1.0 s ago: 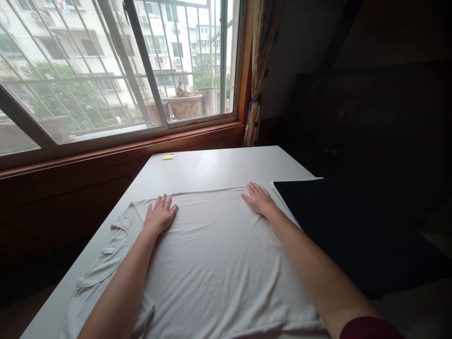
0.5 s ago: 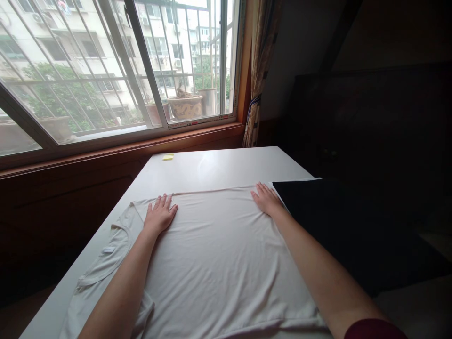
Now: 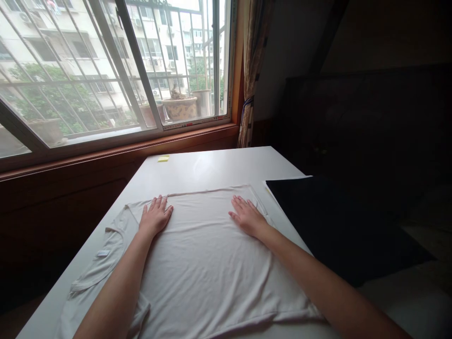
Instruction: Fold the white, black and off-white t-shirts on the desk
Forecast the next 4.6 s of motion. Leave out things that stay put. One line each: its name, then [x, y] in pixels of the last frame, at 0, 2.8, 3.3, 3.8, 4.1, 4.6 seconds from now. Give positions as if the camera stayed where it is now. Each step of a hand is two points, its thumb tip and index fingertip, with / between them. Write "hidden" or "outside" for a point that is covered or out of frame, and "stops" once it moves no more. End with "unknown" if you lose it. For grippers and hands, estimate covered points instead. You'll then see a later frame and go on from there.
off-white t-shirt: [198, 259] [199, 278] [203, 268] [206, 260] [207, 252] [202, 252]
right hand: [231, 211]/[232, 199] [367, 320]/[348, 305] unknown

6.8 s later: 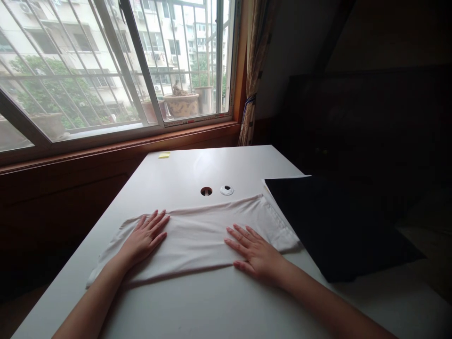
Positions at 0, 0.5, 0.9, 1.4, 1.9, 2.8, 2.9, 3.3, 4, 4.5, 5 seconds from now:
left hand: [165, 234]/[169, 216] [177, 225]/[179, 211] [162, 222]/[163, 208] [145, 220]/[148, 209] [145, 222]/[148, 210] [156, 228]/[160, 217] stops
right hand: [234, 265]/[224, 241] [215, 230]/[213, 213] [244, 208]/[244, 196] [265, 205]/[259, 202] [286, 247]/[286, 243] [282, 243]/[286, 246] [282, 244]/[286, 247] [283, 245]/[286, 249] [285, 242]/[286, 236] [284, 241]/[286, 237] [282, 238]/[287, 243]

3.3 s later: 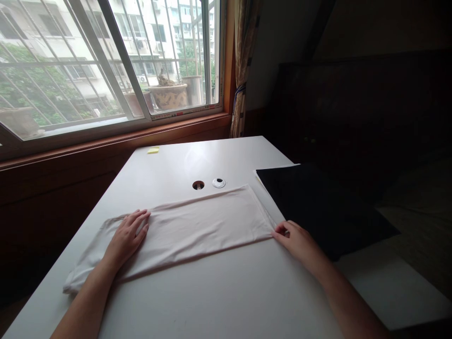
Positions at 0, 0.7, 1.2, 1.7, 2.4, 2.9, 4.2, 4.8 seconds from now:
left hand: [147, 226]/[151, 214] [147, 226]/[151, 214] [149, 226]/[152, 212] [149, 226]/[152, 212] [169, 231]/[173, 214] [176, 232]/[179, 215] [123, 227]/[120, 216] [105, 237]/[102, 226]
right hand: [275, 232]/[277, 236] [276, 229]/[277, 223] [276, 229]/[278, 225] [274, 225]/[278, 230] [254, 220]/[247, 210] [202, 219]/[200, 204] [258, 203]/[261, 198] [262, 212]/[265, 211]

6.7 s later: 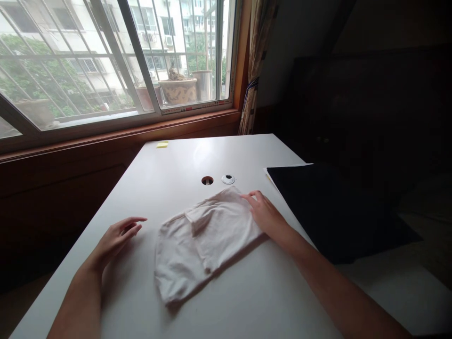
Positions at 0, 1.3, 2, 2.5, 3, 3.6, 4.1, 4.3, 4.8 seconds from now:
off-white t-shirt: [206, 239] [227, 237] [225, 236] [217, 240] [216, 245] stops
left hand: [142, 226]/[146, 222] [204, 214]/[215, 207] [184, 198]/[196, 189] [158, 231]/[170, 226] [194, 237]/[204, 224] [194, 220]/[195, 204] [202, 227]/[214, 213] [220, 226]/[229, 212] [215, 201]/[218, 191]
right hand: [251, 209]/[240, 199] [243, 258]/[239, 255] [256, 246]/[257, 247] [220, 304]/[217, 303] [224, 236]/[216, 227] [251, 227]/[245, 208] [202, 327]/[188, 279] outside/[184, 291] outside/[197, 300]

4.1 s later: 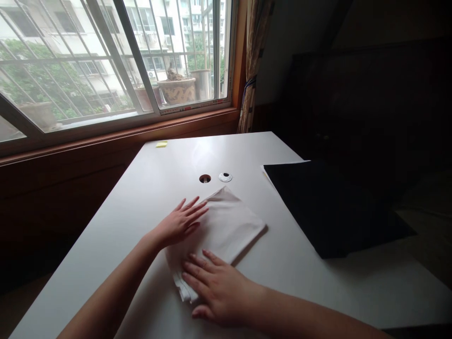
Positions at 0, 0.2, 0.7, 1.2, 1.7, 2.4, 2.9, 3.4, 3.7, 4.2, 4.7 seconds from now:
off-white t-shirt: [210, 238] [212, 240] [210, 239] [213, 251] [215, 255] [213, 249] [214, 248] [251, 253] [260, 255] [326, 229] [330, 195]
left hand: [198, 223]/[209, 209] [215, 222]/[224, 208] [211, 198]/[214, 189] [185, 212]/[195, 196] [203, 213]/[204, 200] [181, 206]/[179, 193] [181, 206]/[181, 192] [206, 217]/[205, 201] [211, 215]/[213, 202] [250, 186]/[251, 176] [284, 156]/[276, 147]
right hand: [194, 315]/[182, 271] [191, 337]/[177, 281] [210, 334]/[189, 290] [257, 276]/[251, 278] [214, 210]/[210, 197] [232, 224]/[231, 207] [241, 251]/[236, 228] [282, 246]/[275, 227] [286, 250]/[272, 230] [351, 216]/[332, 200] [369, 190]/[361, 178]

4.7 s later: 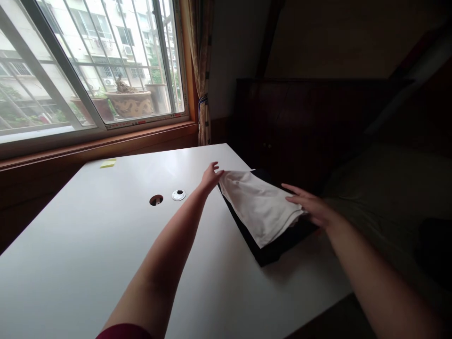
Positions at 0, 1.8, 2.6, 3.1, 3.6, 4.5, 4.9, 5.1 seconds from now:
left hand: [225, 171]/[220, 163] [255, 260]/[261, 252] [173, 247]/[180, 246] [175, 246]/[181, 246] [174, 246]/[182, 246] [174, 248]/[182, 246] [175, 248]/[182, 245] [177, 252]/[181, 234]

